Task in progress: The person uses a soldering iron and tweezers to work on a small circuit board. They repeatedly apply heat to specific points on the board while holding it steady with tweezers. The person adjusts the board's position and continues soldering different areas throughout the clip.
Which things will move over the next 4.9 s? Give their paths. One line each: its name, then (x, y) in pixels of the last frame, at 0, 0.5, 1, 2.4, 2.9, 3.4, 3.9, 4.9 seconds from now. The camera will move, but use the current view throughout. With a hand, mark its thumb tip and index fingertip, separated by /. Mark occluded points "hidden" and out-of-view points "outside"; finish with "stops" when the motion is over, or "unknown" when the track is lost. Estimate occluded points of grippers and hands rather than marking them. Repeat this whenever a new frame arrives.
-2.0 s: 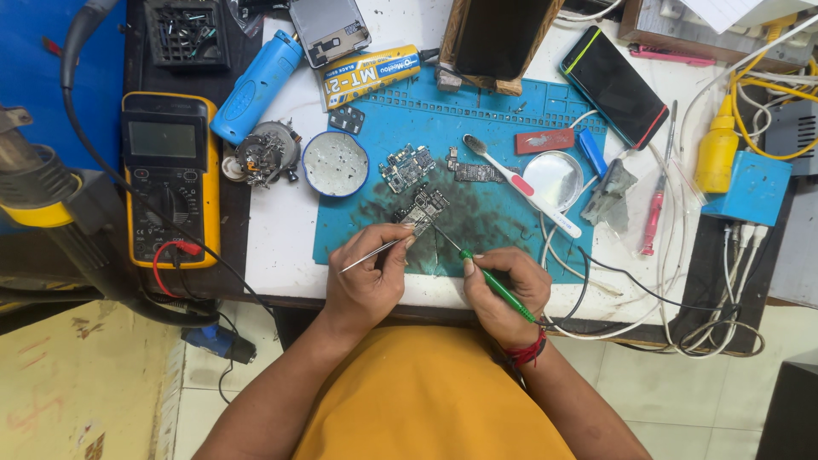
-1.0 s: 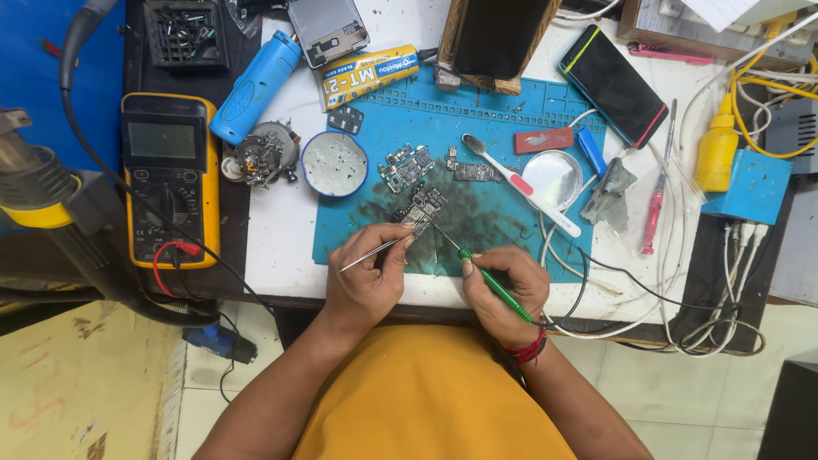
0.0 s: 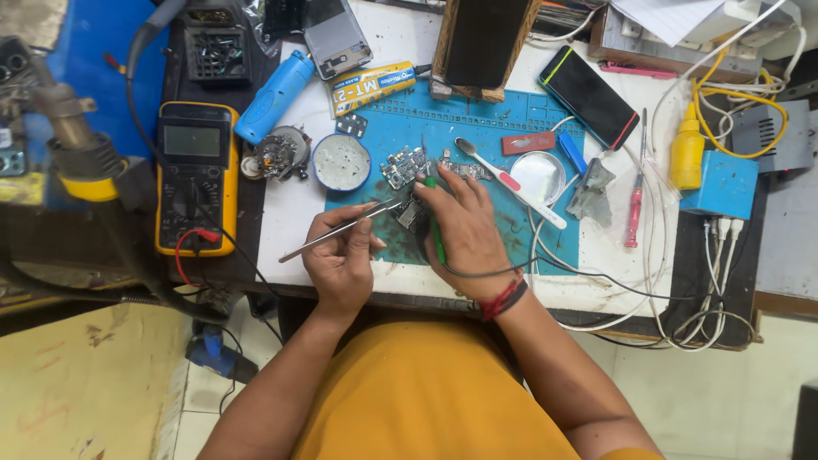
green-handled soldering iron: (435, 220) (465, 229) (469, 229) (493, 288) stops
metal tweezers: (341, 230) (356, 230) (364, 237) (396, 260) (395, 258) (395, 259) (395, 259) hidden
small circuit board with silver shield: (412, 211) (417, 206) (431, 209) (446, 218) stops
left hand: (368, 223)/(361, 213) (388, 224)/(382, 213) (394, 230)/(387, 219) (421, 252)/(418, 243) stops
right hand: (435, 232)/(421, 187) (449, 224)/(448, 202) (452, 225)/(450, 205) (479, 277)/(489, 273) stops

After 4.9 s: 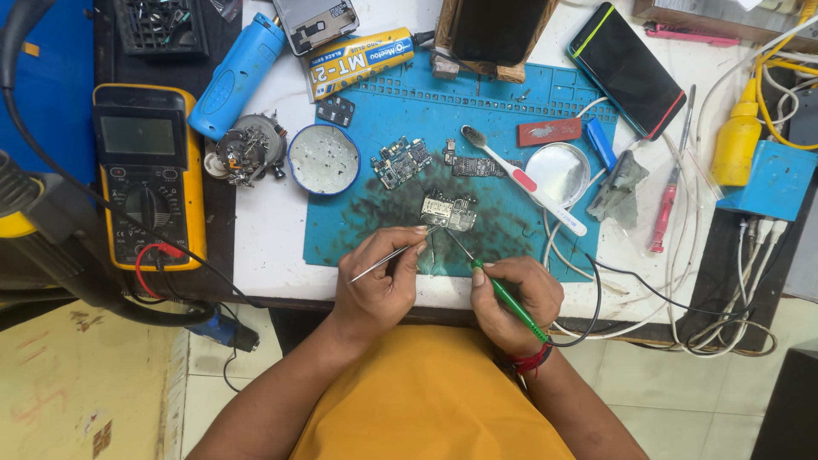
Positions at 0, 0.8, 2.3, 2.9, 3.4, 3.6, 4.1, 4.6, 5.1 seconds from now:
green-handled soldering iron: (496, 284) (496, 283) (495, 284) (495, 284) (496, 284) (496, 282) (517, 290) (476, 234) (498, 283)
right hand: (480, 270)/(491, 269) (481, 270)/(491, 270) (481, 270)/(490, 270) (480, 270)/(490, 270) (481, 270)/(491, 269) (481, 269)/(491, 268) (490, 265)/(494, 254) (466, 231)/(458, 201) (482, 270)/(491, 262)

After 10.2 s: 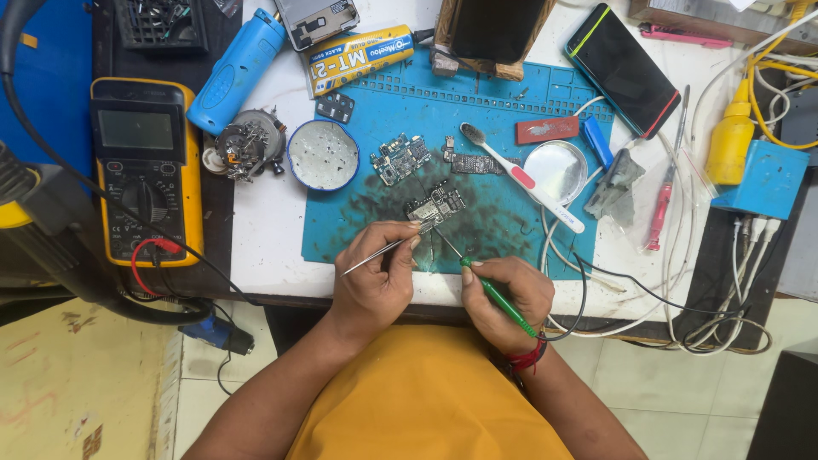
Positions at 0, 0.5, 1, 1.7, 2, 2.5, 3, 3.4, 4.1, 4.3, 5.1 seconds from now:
green-handled soldering iron: (484, 282) (483, 283) (482, 284) (480, 284) (484, 286) (484, 284) (484, 281) (477, 268) (507, 265) (484, 261) (487, 271)
metal tweezers: (383, 249) (381, 247) (381, 246) (381, 245) (381, 245) (382, 246) (380, 243) (358, 236) (349, 237) (368, 222) (379, 231)
left hand: (413, 238)/(410, 229) (409, 235)/(406, 227) (410, 235)/(407, 227) (410, 235)/(408, 227) (411, 235)/(408, 226) (411, 236)/(408, 227) (409, 234)/(407, 226) (388, 230)/(386, 214) (381, 234)/(380, 220) (401, 218)/(400, 210) (411, 222)/(408, 215)
right hand: (468, 270)/(478, 267) (466, 270)/(475, 268) (464, 270)/(474, 267) (463, 270)/(472, 265) (467, 272)/(479, 270) (468, 270)/(478, 269) (469, 268)/(478, 267) (462, 254)/(470, 249) (488, 252)/(490, 248) (469, 250)/(477, 244) (471, 257)/(480, 257)

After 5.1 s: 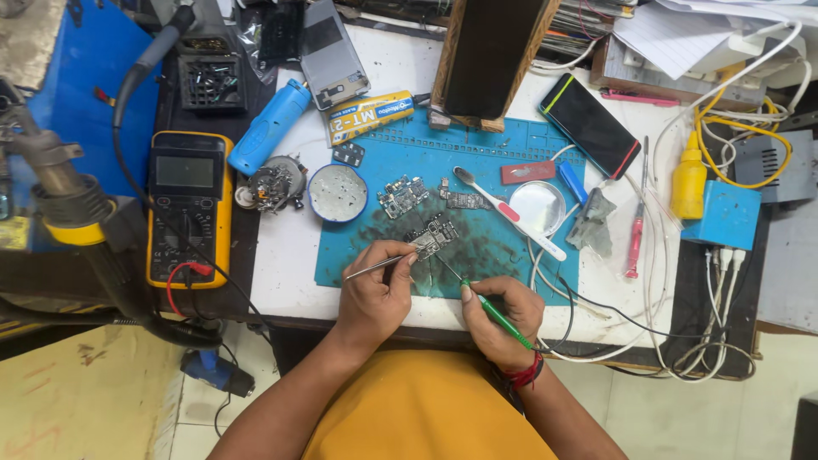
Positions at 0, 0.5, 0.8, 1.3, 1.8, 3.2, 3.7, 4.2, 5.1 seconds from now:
green-handled soldering iron: (483, 302) (484, 304) (482, 302) (483, 304) hidden (505, 300) (504, 294) (488, 302) (491, 303)
metal tweezers: (383, 263) (385, 265) (385, 265) (385, 266) (385, 266) (399, 256) (402, 251) (388, 263) (387, 268)

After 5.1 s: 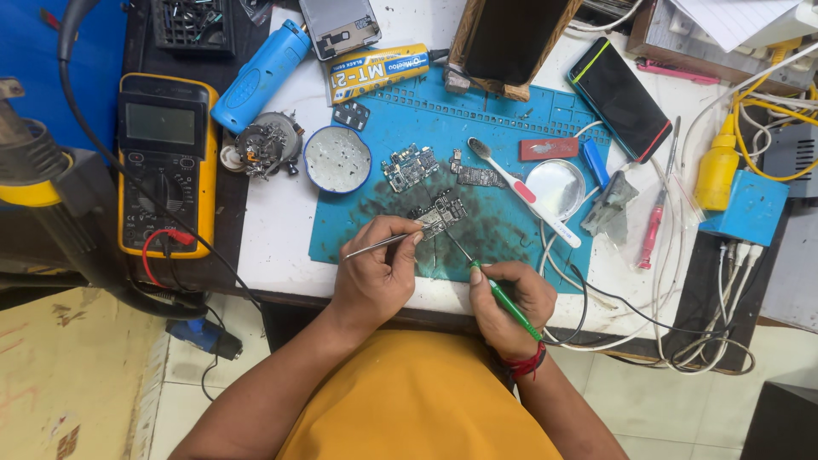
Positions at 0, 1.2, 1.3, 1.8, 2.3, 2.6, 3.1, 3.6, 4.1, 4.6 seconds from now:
metal tweezers: (386, 243) (391, 245) (397, 250) stops
left hand: (416, 233)/(412, 228) (422, 238)/(420, 231) (427, 242)/(426, 233) (428, 245)/(431, 237) (423, 242)/(425, 233) stops

